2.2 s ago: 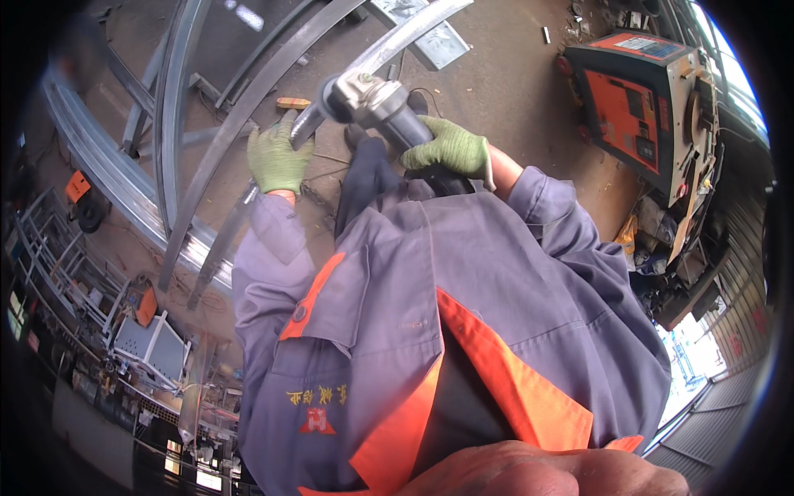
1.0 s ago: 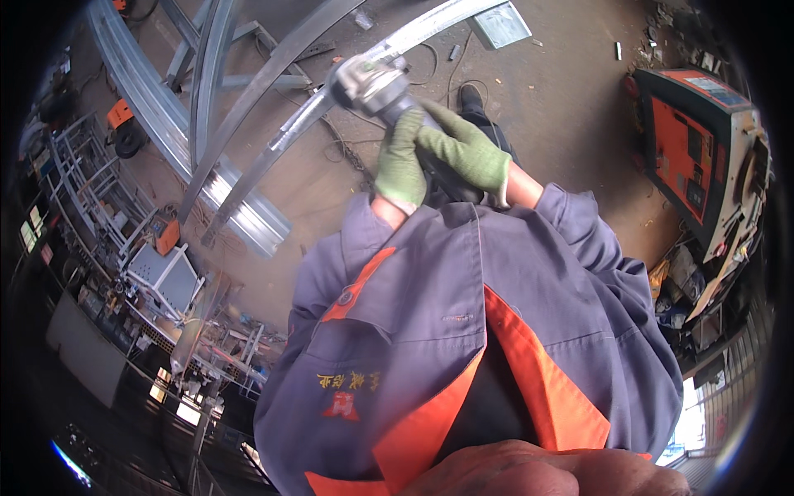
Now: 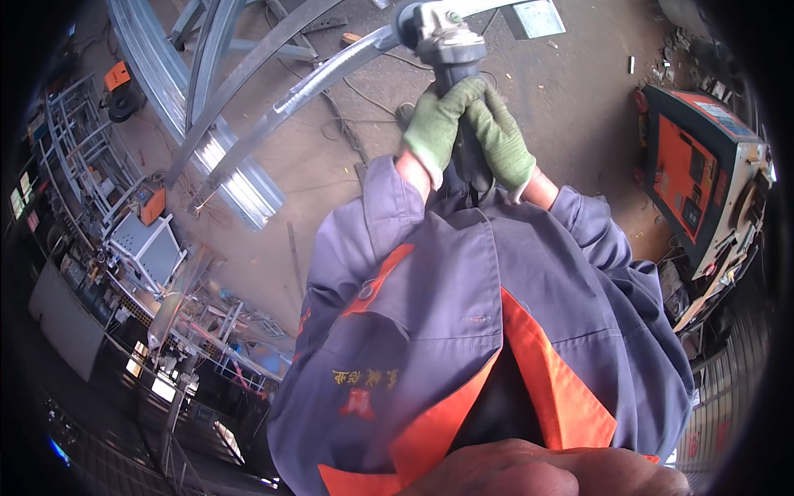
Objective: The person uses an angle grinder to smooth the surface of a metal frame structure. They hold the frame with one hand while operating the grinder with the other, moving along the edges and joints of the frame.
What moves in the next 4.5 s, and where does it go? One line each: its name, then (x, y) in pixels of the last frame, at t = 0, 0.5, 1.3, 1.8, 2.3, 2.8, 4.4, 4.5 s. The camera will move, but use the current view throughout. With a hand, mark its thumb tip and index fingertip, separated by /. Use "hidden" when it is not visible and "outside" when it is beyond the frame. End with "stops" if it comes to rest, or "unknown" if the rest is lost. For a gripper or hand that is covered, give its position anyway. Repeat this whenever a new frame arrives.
angle grinder: (455, 72) (406, 93) (406, 89) (430, 70) (384, 72) (302, 125) (255, 154) (249, 159)
left hand: (467, 86)/(469, 88) (411, 105)/(423, 104) (415, 106)/(425, 103) (435, 82)/(453, 76) (387, 80)/(412, 68) (304, 129)/(325, 109) (255, 161)/(271, 138) (248, 165)/(263, 145)
right hand: (462, 107)/(465, 82) (412, 125)/(418, 98) (415, 118)/(419, 97) (429, 130)/(451, 75) (402, 128)/(417, 71) (338, 162)/(325, 100) (279, 189)/(269, 136) (277, 190)/(265, 139)

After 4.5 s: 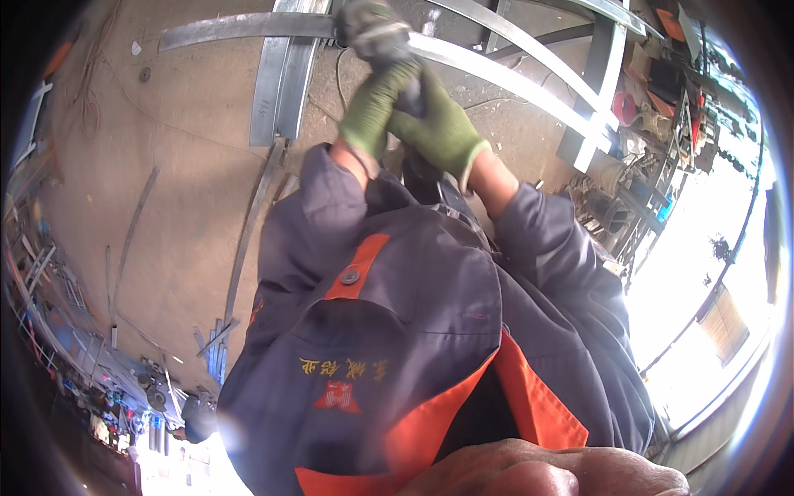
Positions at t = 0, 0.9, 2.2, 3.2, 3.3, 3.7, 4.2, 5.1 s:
angle grinder: (393, 62) (393, 58) (327, 43) (355, 43) (387, 53) (373, 40) (419, 60) (518, 120)
left hand: (419, 73)/(427, 70) (405, 65)/(413, 60) (343, 42)/(360, 38) (375, 43)/(390, 44) (407, 57)/(417, 57) (397, 50)/(408, 46) (446, 72)/(453, 76) (534, 133)/(528, 129)
right hand: (403, 122)/(422, 66) (382, 114)/(403, 65) (341, 102)/(350, 34) (376, 105)/(377, 56) (388, 114)/(393, 66) (386, 104)/(395, 56) (425, 119)/(443, 70) (501, 159)/(521, 124)

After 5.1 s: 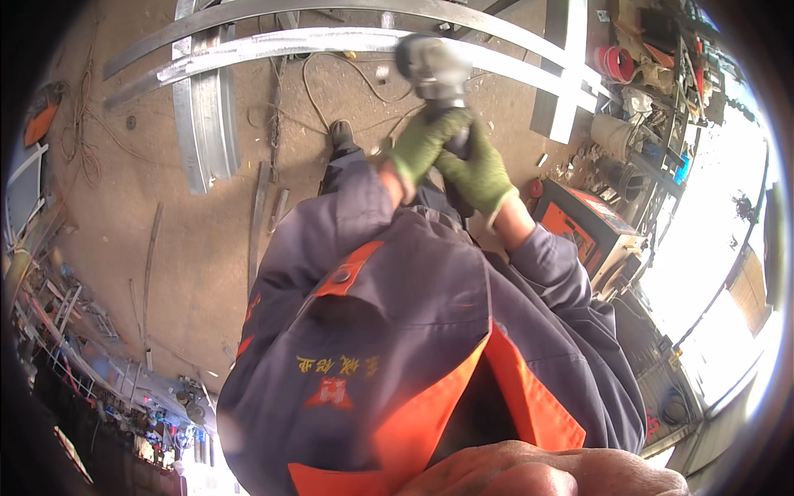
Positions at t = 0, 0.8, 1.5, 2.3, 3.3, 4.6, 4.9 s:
angle grinder: (444, 102) (491, 93) (441, 75) (488, 77) (137, 87) stops
left hand: (461, 112)/(463, 109) (506, 105)/(502, 102) (465, 80)/(464, 80) (502, 88)/(500, 86) (138, 82)/(156, 66) (120, 88)/(144, 70) (119, 88)/(145, 68)
right hand: (429, 153)/(457, 105) (475, 137)/(491, 101) (453, 130)/(465, 77) (482, 124)/(497, 83) (150, 127)/(157, 63) (145, 128)/(147, 82) (145, 127)/(149, 76)

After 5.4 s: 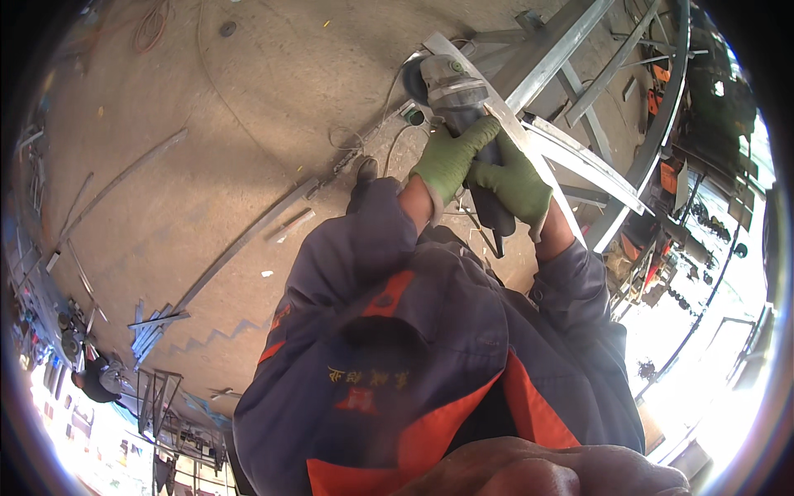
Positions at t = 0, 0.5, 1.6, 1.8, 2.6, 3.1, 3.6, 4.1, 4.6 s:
angle grinder: (464, 117) (458, 111) (462, 122) (483, 159) (488, 177) (476, 156) (461, 134) (448, 118) (479, 146)
left hand: (487, 117)/(477, 115) (491, 122)/(475, 112) (472, 131)/(475, 130) (495, 162)/(490, 156) (499, 185)/(495, 181) (491, 169)/(488, 162) (477, 145)/(478, 146) (463, 130)/(466, 130) (505, 162)/(497, 162)
right hand: (466, 167)/(476, 123) (460, 176)/(463, 133) (453, 172)/(471, 130) (478, 204)/(494, 162) (478, 218)/(502, 177) (467, 204)/(488, 161) (450, 187)/(471, 142) (442, 175)/(455, 139) (466, 201)/(472, 168)

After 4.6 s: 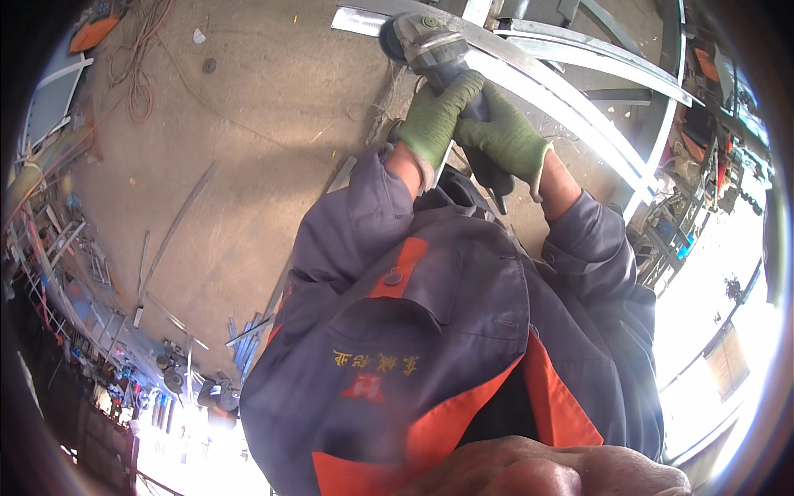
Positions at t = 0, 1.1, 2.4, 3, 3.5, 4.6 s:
angle grinder: (449, 74) (558, 154) (479, 128) (419, 101) (413, 95) (605, 227)
curved metal bar: (546, 104) (546, 104) (546, 104) (546, 104) (546, 104) (566, 133)
left hand: (480, 80)/(481, 83) (579, 168)/(569, 172) (499, 134)/(495, 128) (432, 105)/(441, 96) (427, 95)/(433, 89) (555, 154)/(564, 121)
right hand: (456, 138)/(457, 101) (541, 187)/(548, 166) (481, 178)/(482, 124) (429, 151)/(437, 113) (419, 148)/(430, 106) (594, 234)/(594, 224)

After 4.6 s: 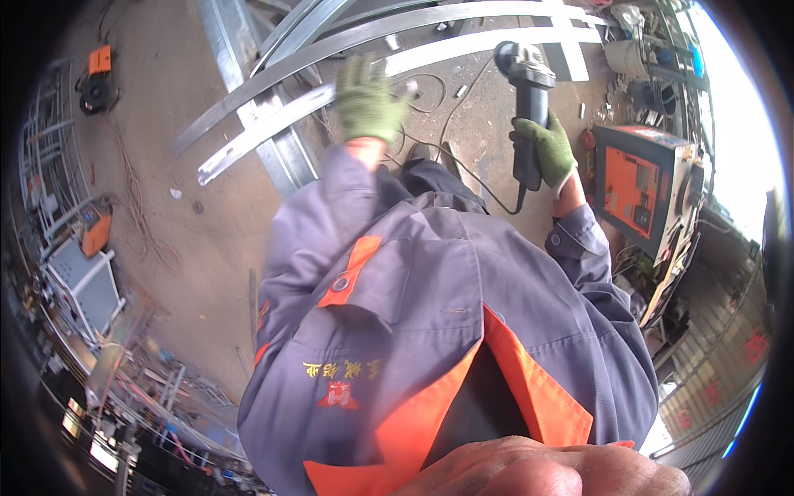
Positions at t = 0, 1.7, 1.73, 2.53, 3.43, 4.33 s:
angle grinder: (531, 102) (548, 63) (561, 64) (602, 65) (614, 84) (602, 64)
curved metal bar: (403, 61) (425, 54) (428, 54) (451, 52) (463, 49) (445, 51)
left hand: (409, 88)/(382, 57) (350, 90)/(340, 82) (349, 91)/(339, 83) (338, 98)/(332, 89) (329, 100)/(324, 93) (327, 103)/(320, 93)
right hand: (519, 120)/(521, 110) (536, 84)/(544, 70) (548, 78)/(556, 69) (586, 63)/(592, 62) (606, 59)/(611, 56) (593, 65)/(598, 64)

